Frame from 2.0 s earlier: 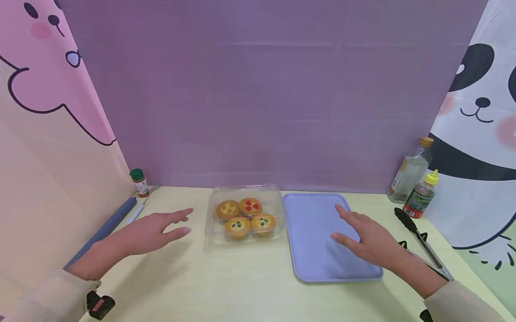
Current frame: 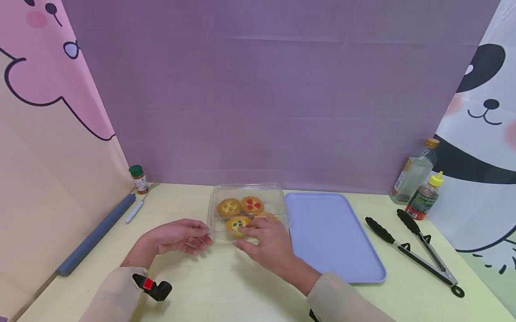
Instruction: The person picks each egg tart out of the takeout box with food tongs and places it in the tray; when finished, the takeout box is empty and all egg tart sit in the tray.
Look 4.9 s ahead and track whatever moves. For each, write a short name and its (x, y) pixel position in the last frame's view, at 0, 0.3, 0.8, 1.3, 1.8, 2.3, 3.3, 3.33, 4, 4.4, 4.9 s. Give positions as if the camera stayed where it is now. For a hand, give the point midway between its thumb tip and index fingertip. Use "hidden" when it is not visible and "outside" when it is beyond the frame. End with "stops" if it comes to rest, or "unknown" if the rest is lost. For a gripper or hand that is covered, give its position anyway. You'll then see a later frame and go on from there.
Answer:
right hand: (229, 235) (222, 236) (218, 231) (219, 231) (220, 231) (220, 229) (221, 220) (221, 220) (221, 219) (222, 212) (224, 210)

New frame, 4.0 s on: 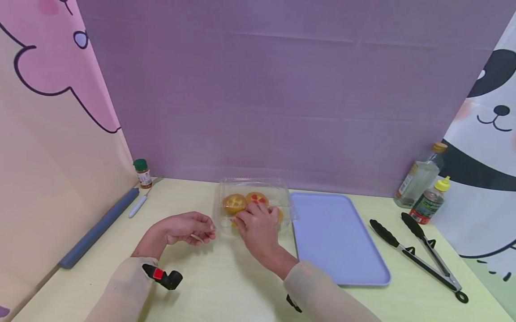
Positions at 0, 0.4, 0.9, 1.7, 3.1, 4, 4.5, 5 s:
clear plastic hinged takeout box: (254, 207) (254, 206) (255, 205) (258, 199) (261, 191) stops
right hand: (227, 216) (228, 210) (230, 208) (234, 173) (237, 146) (294, 167) (290, 178) (289, 179)

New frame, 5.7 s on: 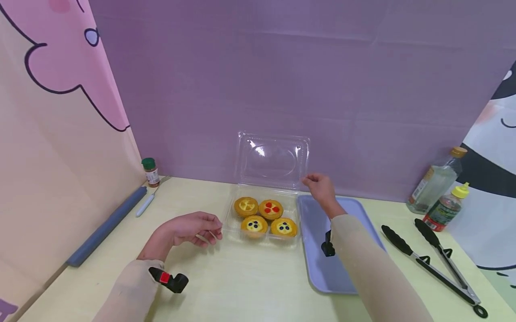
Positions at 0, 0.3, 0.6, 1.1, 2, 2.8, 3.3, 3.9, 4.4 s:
right hand: (294, 180) (294, 179) (294, 178) (295, 176) (312, 176) (398, 245) (435, 257) (428, 256) (426, 253)

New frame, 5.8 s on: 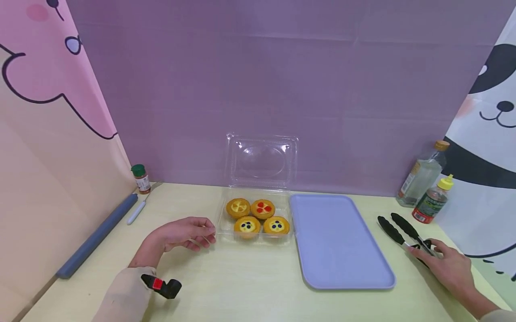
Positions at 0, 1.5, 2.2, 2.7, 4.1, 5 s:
black-tipped metal food tongs: (418, 246) (369, 212) (347, 206) (316, 206) (266, 209) (265, 209)
right hand: (409, 241) (362, 208) (339, 204) (309, 206) (256, 204) (254, 203)

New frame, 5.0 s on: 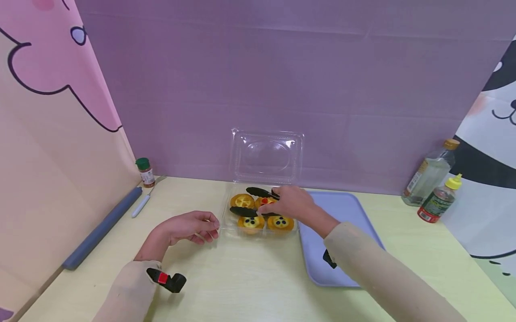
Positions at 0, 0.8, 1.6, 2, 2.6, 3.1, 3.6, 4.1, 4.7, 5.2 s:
black-tipped metal food tongs: (270, 206) (269, 206) (268, 204) (268, 204) (268, 203) (269, 205) (270, 203) (273, 200) (311, 190) (351, 198)
egg tart with yellow fruit topping: (243, 203) (243, 203) (242, 203) (242, 202) (242, 199) (243, 201) (243, 199) (246, 194) (280, 177) (322, 182)
right hand: (259, 200) (256, 202) (257, 200) (258, 200) (260, 199) (260, 199) (261, 199) (266, 195) (306, 186) (346, 193)

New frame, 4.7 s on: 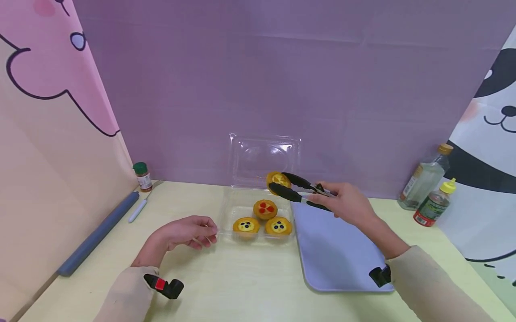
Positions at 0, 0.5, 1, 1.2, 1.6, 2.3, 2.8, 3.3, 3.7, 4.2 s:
black-tipped metal food tongs: (309, 194) (348, 202) (343, 215) (339, 215) (335, 215) (334, 214) (334, 213) (336, 212) (337, 211) (339, 204)
egg tart with yellow fruit topping: (278, 182) (319, 186) (318, 205) (315, 207) stops
right hand: (304, 190) (343, 197) (335, 209) (330, 210) (327, 210) (327, 210) (327, 209) (329, 209) (331, 206) (330, 200)

